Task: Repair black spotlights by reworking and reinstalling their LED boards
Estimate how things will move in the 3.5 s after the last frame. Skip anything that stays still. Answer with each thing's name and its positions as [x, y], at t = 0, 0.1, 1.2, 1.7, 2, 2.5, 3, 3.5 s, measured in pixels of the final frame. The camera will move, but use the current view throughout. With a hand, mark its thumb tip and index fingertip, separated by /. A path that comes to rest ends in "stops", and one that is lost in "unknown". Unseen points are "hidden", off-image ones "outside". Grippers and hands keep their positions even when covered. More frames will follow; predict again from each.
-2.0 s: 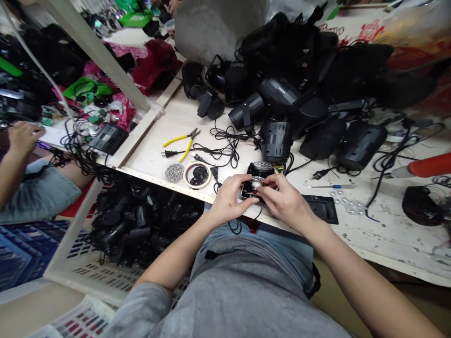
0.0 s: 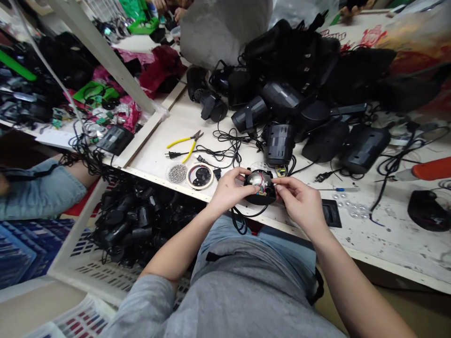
left hand: [258, 188]/[252, 175] [258, 188]/[252, 175] [258, 189]/[247, 177] [254, 192]/[250, 181] [254, 192]/[250, 182] [253, 194]/[249, 177] [265, 207]/[254, 174] [261, 197]/[244, 163]
right hand: [276, 185]/[270, 182] [276, 186]/[271, 182] [276, 184]/[270, 184] [270, 187]/[267, 191] [271, 187]/[265, 191] [269, 186]/[268, 193] [273, 188]/[266, 192] [306, 196]/[296, 200]

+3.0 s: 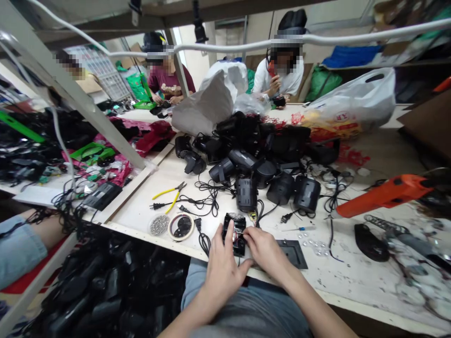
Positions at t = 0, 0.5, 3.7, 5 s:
small black spotlight with bracket: [195, 162] [195, 162] [192, 164] [196, 171]
left hand: [243, 255]/[228, 222] [237, 244]/[219, 213] [86, 191]/[84, 180] [195, 151]/[176, 143]
right hand: [247, 234]/[242, 238] [271, 241]/[265, 245] [199, 172]/[194, 167] unknown

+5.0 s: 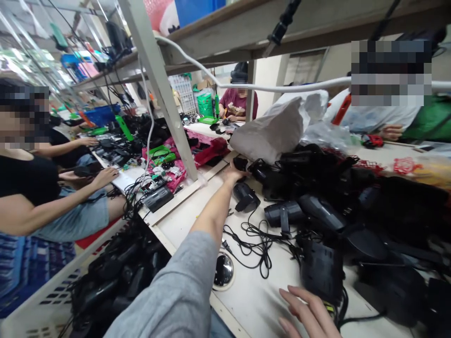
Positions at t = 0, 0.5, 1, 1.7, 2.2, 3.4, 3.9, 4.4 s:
black spotlight housing: [240, 163] [221, 146] [206, 133] outside outside hidden outside outside
black half shell: hidden hidden hidden [223, 197] [223, 193] [212, 193] stops
left hand: [251, 174]/[232, 160] [227, 151]/[212, 139] [210, 147]/[201, 114] outside/[325, 329] [216, 202]/[226, 181] unknown

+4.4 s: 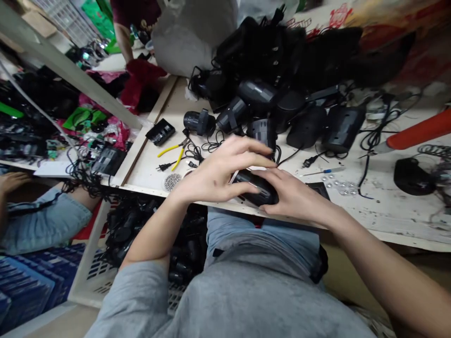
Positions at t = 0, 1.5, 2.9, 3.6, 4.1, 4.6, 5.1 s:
black spotlight housing: [255, 188] [260, 164] [252, 177] [247, 173] [240, 183] [233, 179] [241, 176]
left hand: [257, 193]/[270, 170] [227, 171]/[228, 169] [234, 166]/[238, 160] [230, 155]/[229, 164] [238, 190]/[245, 159] [221, 183]/[230, 162] [242, 184]/[235, 166]

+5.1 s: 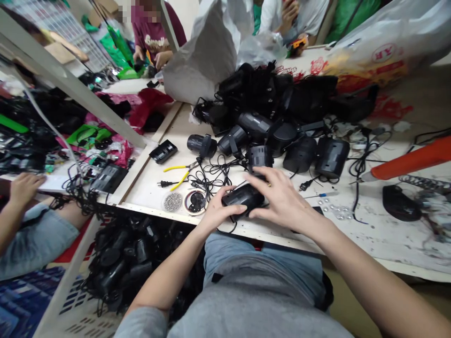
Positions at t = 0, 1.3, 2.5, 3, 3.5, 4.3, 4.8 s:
wired LED board and lens assembly: hidden [241, 202] [253, 198] [283, 218] [291, 221] [294, 217] [304, 219]
left hand: [245, 207]/[237, 188] [247, 222]/[234, 191] [240, 215]/[235, 202] [258, 224]/[260, 209] [268, 226]/[267, 214] [285, 230]/[286, 227] [315, 238]/[300, 227]
right hand: [248, 208]/[242, 178] [250, 209]/[250, 212] [274, 195]/[274, 203] [315, 219]/[319, 227] [321, 222]/[320, 226] [323, 223]/[326, 229] [325, 224]/[327, 232]

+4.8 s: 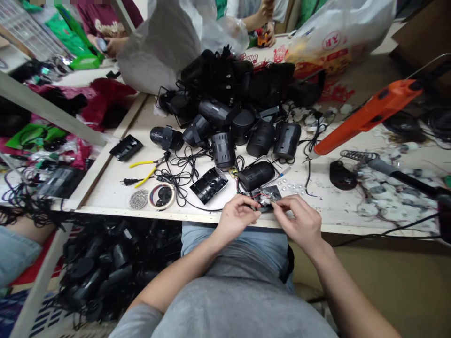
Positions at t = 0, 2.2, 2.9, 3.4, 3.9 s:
soldering iron: [395, 173] [350, 266] [342, 260] [341, 260] [363, 268]
left hand: [265, 215]/[256, 207] [276, 212]/[264, 216] [276, 213]/[265, 216] [276, 216]/[265, 216] [274, 235]/[266, 228]
right hand: [276, 202]/[276, 208] [320, 246]/[307, 234] [308, 240]/[304, 229] [306, 238]/[300, 228] [334, 248]/[327, 237]

